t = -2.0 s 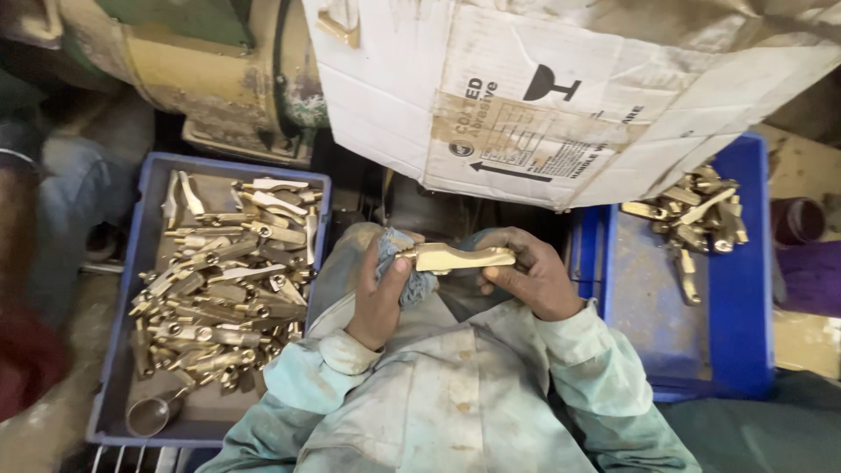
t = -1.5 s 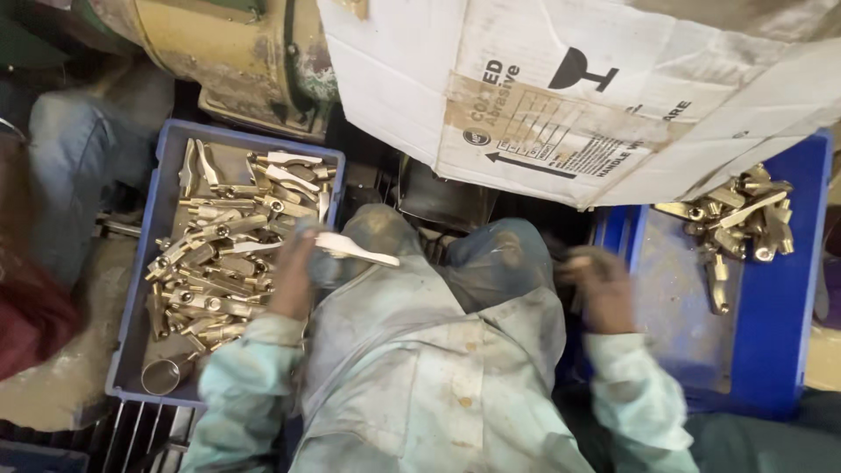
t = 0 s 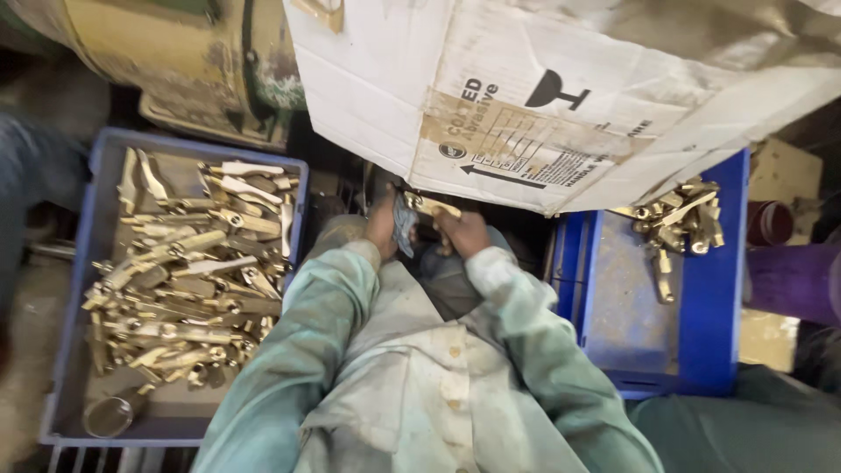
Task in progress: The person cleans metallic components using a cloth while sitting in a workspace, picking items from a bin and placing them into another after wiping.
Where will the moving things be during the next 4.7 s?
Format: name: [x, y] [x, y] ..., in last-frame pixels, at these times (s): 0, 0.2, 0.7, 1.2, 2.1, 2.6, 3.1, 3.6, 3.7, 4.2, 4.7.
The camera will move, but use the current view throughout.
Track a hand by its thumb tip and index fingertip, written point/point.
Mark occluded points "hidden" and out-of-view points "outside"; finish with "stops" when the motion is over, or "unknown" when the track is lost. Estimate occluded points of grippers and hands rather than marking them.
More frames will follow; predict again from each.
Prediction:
blue-grey cloth: [405, 226] [412, 244] [363, 268] [179, 284] [296, 233] [317, 232] [437, 239] [412, 231] [411, 229] [407, 224] [401, 224]
brass lever handle: [432, 206] [461, 236] [410, 255] [193, 245] hidden hidden hidden hidden hidden hidden hidden
brass lever handle: [664, 275] [664, 275] [664, 275] [664, 275] [617, 274] [558, 267] [477, 267] [440, 222] [439, 219] [427, 207] [415, 202]
left hand: [390, 183]/[414, 202] [405, 227]/[412, 210] [360, 257]/[355, 232] [201, 274]/[184, 244] [306, 240]/[297, 214] [321, 230]/[312, 217] [443, 229]/[451, 215] [406, 191]/[424, 210] [404, 188]/[423, 208] [396, 187]/[413, 201] [386, 190]/[401, 199]
right hand: [433, 210]/[436, 226] [475, 252]/[475, 231] [460, 283]/[456, 250] [606, 261]/[603, 258] [610, 266]/[607, 262] [529, 277]/[529, 276] [473, 282]/[481, 275] [457, 240]/[453, 251] [452, 233]/[449, 242] [440, 219]/[437, 231] [430, 214]/[426, 223]

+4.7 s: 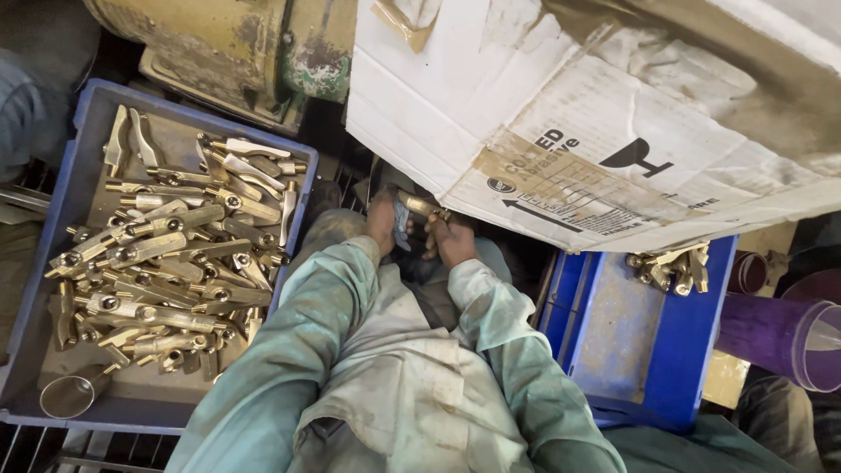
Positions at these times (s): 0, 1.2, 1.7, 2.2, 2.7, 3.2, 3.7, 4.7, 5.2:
blue-grey cloth: [401, 225] [410, 228] [419, 229] [453, 245] [415, 228] [407, 224] [393, 222] [412, 229] [414, 223]
brass lever handle: [422, 206] [431, 213] [444, 218] [495, 277] [451, 222] [432, 209] [417, 205] [437, 216] [446, 212]
left hand: [390, 187]/[403, 198] [400, 191]/[414, 206] [409, 188]/[429, 207] [460, 244]/[464, 222] [410, 190]/[427, 211] [399, 184]/[414, 200] [382, 187]/[395, 197] [402, 191]/[416, 207] [405, 180]/[430, 203]
right hand: [433, 219]/[429, 228] [441, 223]/[437, 236] [452, 227]/[445, 239] [523, 265]/[504, 298] [458, 234]/[454, 246] [441, 218]/[437, 232] [422, 212]/[424, 224] [443, 223]/[440, 236] [450, 221]/[449, 237]

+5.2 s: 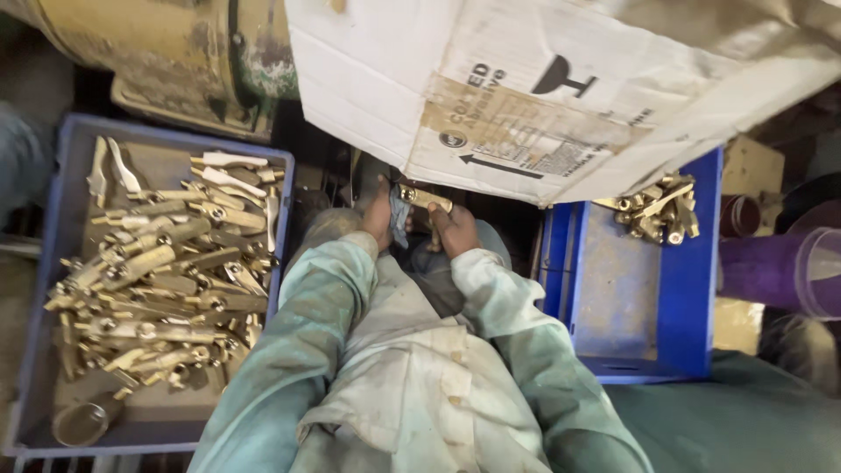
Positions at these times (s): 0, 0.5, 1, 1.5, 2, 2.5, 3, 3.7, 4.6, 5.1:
blue-grey cloth: [398, 215] [400, 257] [258, 235] [100, 301] [271, 246] [361, 235] [459, 239] [405, 225] [385, 211] [377, 211]
brass lever handle: [426, 198] [457, 256] [300, 219] hidden hidden hidden hidden hidden hidden hidden
brass lever handle: hidden hidden hidden hidden hidden [645, 250] [513, 248] [436, 212] [404, 193] [396, 190]
left hand: [383, 173]/[411, 193] [398, 252]/[406, 230] [249, 222]/[235, 207] [64, 289]/[89, 277] [300, 251]/[284, 235] [371, 249]/[360, 227] [449, 217]/[469, 211] [401, 186]/[418, 202] [371, 177]/[382, 185] [362, 179]/[377, 188]
right hand: [430, 206]/[431, 223] [485, 272]/[477, 244] [515, 250]/[510, 240] [618, 249]/[614, 248] [617, 211]/[645, 211] [662, 244]/[659, 242] [548, 273]/[540, 235] [453, 231]/[451, 242] [416, 199]/[415, 214] [408, 197]/[409, 210]

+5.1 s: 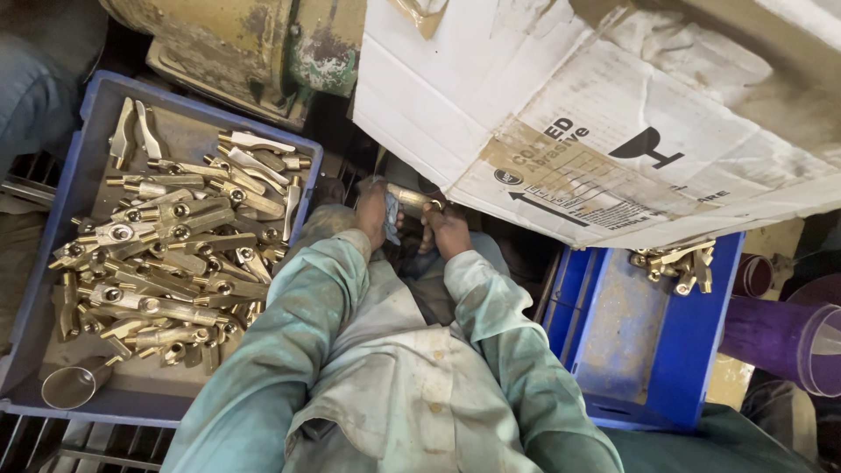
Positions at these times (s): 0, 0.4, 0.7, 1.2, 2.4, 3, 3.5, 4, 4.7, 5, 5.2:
blue-grey cloth: [390, 215] [392, 217] [405, 222] [418, 224] [431, 245] [385, 206] [409, 218] [436, 261] [417, 230] [414, 221] [416, 217]
brass lever handle: [414, 198] [413, 198] [429, 206] [445, 211] [480, 256] [413, 193] [438, 205] [488, 286] [453, 224] [448, 212] [446, 205]
left hand: [381, 180]/[394, 192] [381, 180]/[392, 191] [396, 188]/[407, 195] [410, 183]/[426, 198] [429, 236]/[439, 221] [382, 171]/[388, 178] [407, 183]/[411, 181] [449, 281]/[451, 245] [420, 188]/[431, 201] [410, 179]/[426, 202] [411, 178]/[425, 195]
right hand: [426, 208]/[425, 221] [427, 208]/[426, 221] [440, 217]/[437, 227] [455, 220]/[449, 236] [502, 285]/[497, 275] [430, 198]/[427, 214] [460, 213]/[453, 226] [528, 294]/[503, 286] [463, 247]/[460, 246] [458, 225]/[453, 236] [455, 217]/[450, 230]

